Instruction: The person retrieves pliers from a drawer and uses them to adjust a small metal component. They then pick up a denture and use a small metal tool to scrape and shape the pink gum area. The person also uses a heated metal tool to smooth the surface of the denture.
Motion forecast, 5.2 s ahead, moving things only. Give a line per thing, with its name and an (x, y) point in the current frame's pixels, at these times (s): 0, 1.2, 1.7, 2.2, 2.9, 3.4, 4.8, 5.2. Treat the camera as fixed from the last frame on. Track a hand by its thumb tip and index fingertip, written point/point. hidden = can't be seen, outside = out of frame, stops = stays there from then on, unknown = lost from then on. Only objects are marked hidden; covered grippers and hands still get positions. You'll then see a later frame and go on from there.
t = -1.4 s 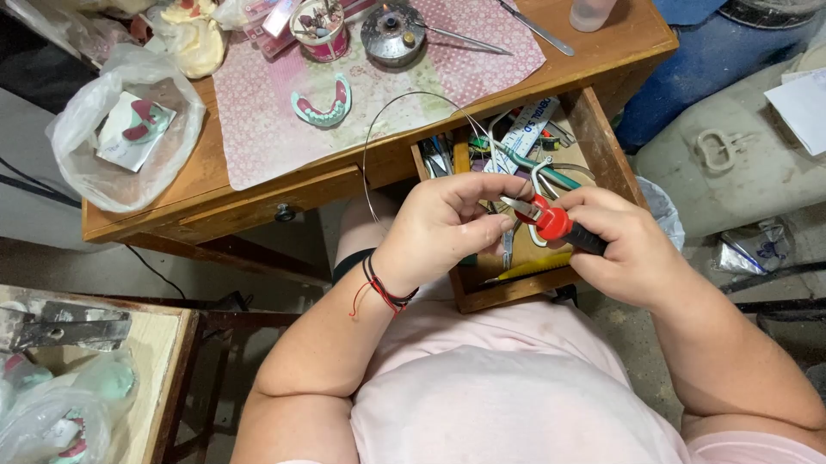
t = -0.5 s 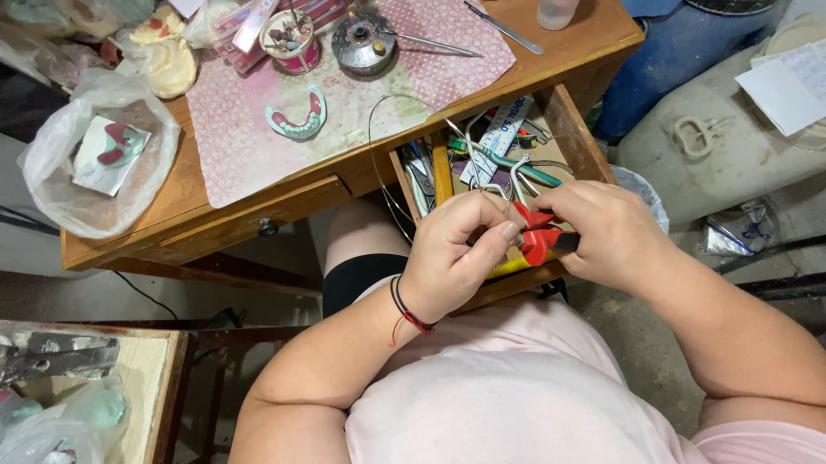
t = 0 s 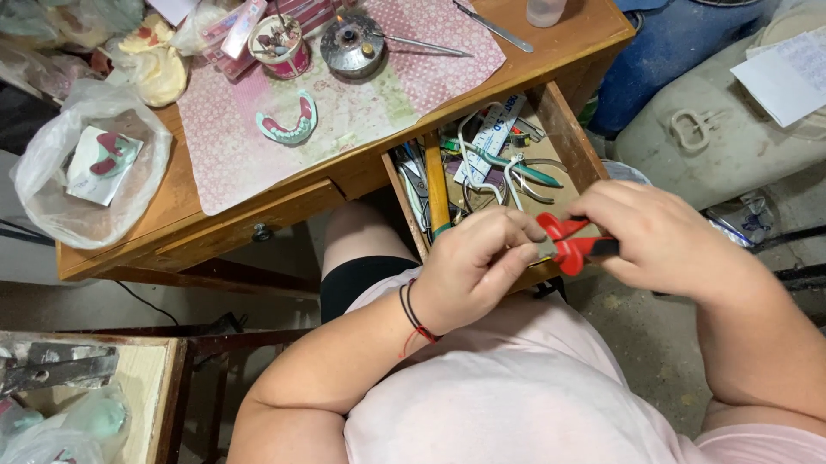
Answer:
red and black wire cutters: (572, 245) (529, 206) (504, 220) hidden hidden hidden hidden hidden
wooden tool drawer: (490, 191) (490, 191) (495, 185) (459, 123) (426, 86) stops
steel bending pliers: hidden hidden hidden outside outside outside (299, 44) (311, 45)
left hand: (530, 247)/(520, 258) (469, 172)/(468, 165) (422, 185)/(413, 187) (306, 185)/(312, 186) (225, 145)/(224, 138) (236, 144)/(234, 140) (259, 123)/(252, 118) (274, 121)/(268, 115)
right hand: (610, 254)/(566, 215) (551, 234)/(546, 189) (551, 274)/(535, 210) (485, 139)/(511, 137) outside outside (299, 104)/(300, 106) (310, 103)/(313, 105)

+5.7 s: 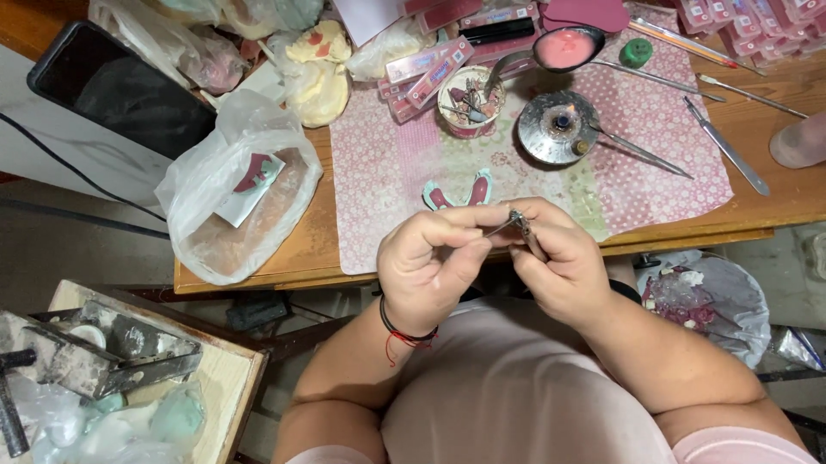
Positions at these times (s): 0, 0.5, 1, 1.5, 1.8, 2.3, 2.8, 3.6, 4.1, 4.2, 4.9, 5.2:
short piece of steel wire: (499, 228) (520, 263) (530, 265) (537, 269) (540, 255) (540, 254) (533, 253) (540, 259) (521, 264) (528, 256) (523, 261) (522, 261)
steel bending pliers: (527, 235) (543, 258) (547, 260) (550, 266) (546, 266) (544, 272) (540, 272) (539, 275) (566, 238) (584, 228) (548, 222) (548, 223)
left hand: (496, 241)/(487, 242) (513, 266)/(503, 264) (522, 271)/(513, 266) (527, 274)/(518, 271) (532, 276)/(520, 269) (535, 277)/(526, 271) (530, 276)/(522, 270) (528, 282)/(530, 275) (502, 270)/(510, 264) (502, 266)/(515, 258) (525, 273)/(518, 244) (522, 271)/(520, 253)
right hand: (509, 245)/(493, 241) (523, 259)/(514, 281) (518, 250)/(517, 278) (522, 249)/(525, 273) (525, 247)/(522, 264) (516, 255)/(521, 263) (514, 262)/(514, 260) (521, 253)/(525, 270) (534, 246)/(523, 242) (544, 256)/(528, 243) (524, 265)/(530, 264) (520, 268)/(528, 269)

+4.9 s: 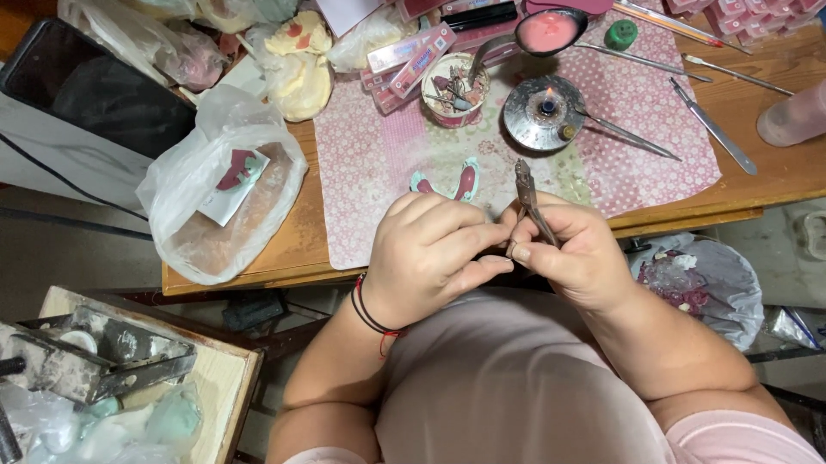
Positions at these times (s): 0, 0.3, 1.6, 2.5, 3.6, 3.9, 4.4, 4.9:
short piece of steel wire: (510, 247) (509, 248) (437, 182) (445, 195) (444, 224) hidden hidden hidden
steel bending pliers: (532, 206) (532, 206) (690, 51) (695, 68) stops
left hand: (512, 258)/(504, 230) (508, 257)/(506, 239) (427, 172)/(428, 170) (432, 181)/(433, 180) (425, 213)/(434, 210) (435, 220)/(443, 216) (437, 214)/(444, 215) (448, 224)/(443, 218)
right hand: (512, 252)/(519, 251) (508, 254)/(516, 255) (681, 67)/(712, 52) (460, 174)/(457, 176) (469, 229)/(455, 206) (471, 236)/(469, 217) (463, 223)/(467, 213) (465, 221)/(470, 217)

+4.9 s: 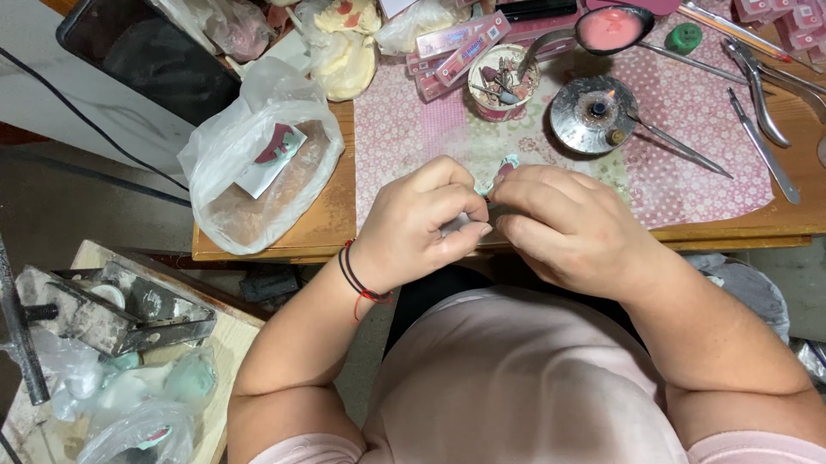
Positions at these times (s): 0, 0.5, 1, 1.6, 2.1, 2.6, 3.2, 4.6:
green and pink denture model: (498, 180) (498, 180) (498, 180) (498, 180) (490, 189) (504, 192) (497, 190) (487, 199)
plastic alcohol torch bottle: outside outside outside outside outside (554, 230) (533, 239) (709, 172)
left hand: (485, 223)/(481, 217) (480, 220)/(480, 217) (396, 170)/(398, 163) (492, 227)/(438, 159) (497, 210)/(451, 156) (504, 208)/(459, 150) (488, 200)/(453, 159) (496, 219)/(450, 165)
right hand: (506, 223)/(511, 219) (499, 218)/(505, 202) (591, 186)/(592, 170) outside (790, 182)/outside (548, 262)/(565, 197) (528, 268)/(538, 207) (684, 197)/(742, 153)

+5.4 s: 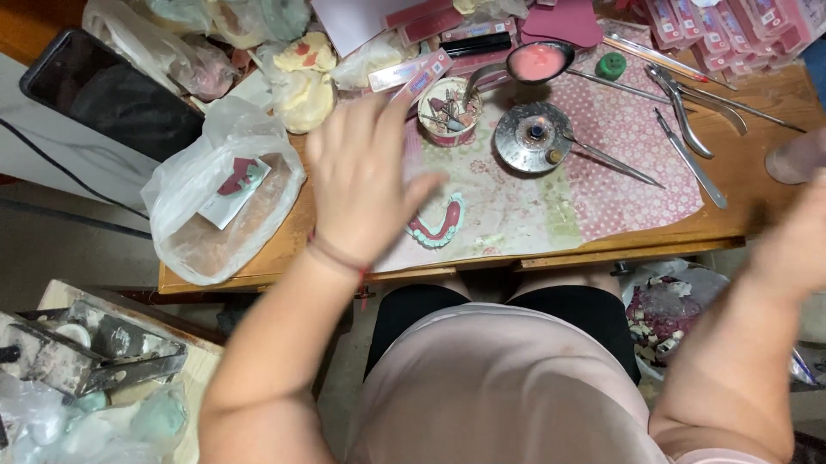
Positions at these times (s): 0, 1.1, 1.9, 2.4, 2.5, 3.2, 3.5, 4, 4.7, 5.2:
left hand: (459, 180)/(407, 102) (420, 143)/(416, 80) (344, 192)/(348, 199) (413, 199)/(408, 207) (417, 199)/(410, 211) (448, 256)/(422, 216) (445, 242)/(426, 220) (443, 234)/(423, 228) (445, 237)/(421, 227) (440, 234)/(417, 234)

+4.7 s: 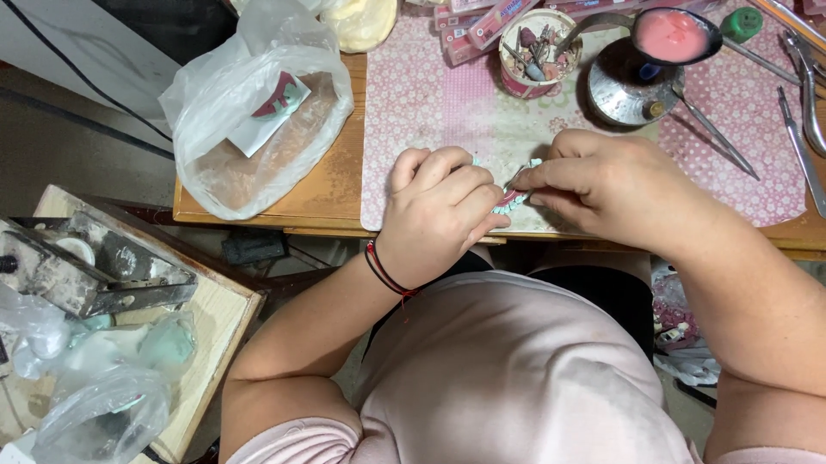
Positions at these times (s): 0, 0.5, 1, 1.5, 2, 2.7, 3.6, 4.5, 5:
short piece of steel wire: (514, 179) (514, 179) (512, 180) (515, 177) (516, 177) (502, 204) (514, 194) (511, 193) (509, 204)
left hand: (517, 214)/(491, 198) (520, 212)/(486, 206) (513, 205)/(483, 213) (510, 204)/(484, 210) (514, 208)/(482, 211) (512, 228)/(500, 154) (513, 220)/(485, 208) (512, 221)/(486, 207) (509, 229)/(504, 168)
right hand: (537, 199)/(518, 181) (526, 196)/(522, 182) (525, 196)/(527, 189) (532, 204)/(531, 192) (532, 208)/(531, 190) (525, 204)/(524, 174) (518, 203)/(530, 200) (513, 204)/(528, 197) (532, 203)/(533, 161)

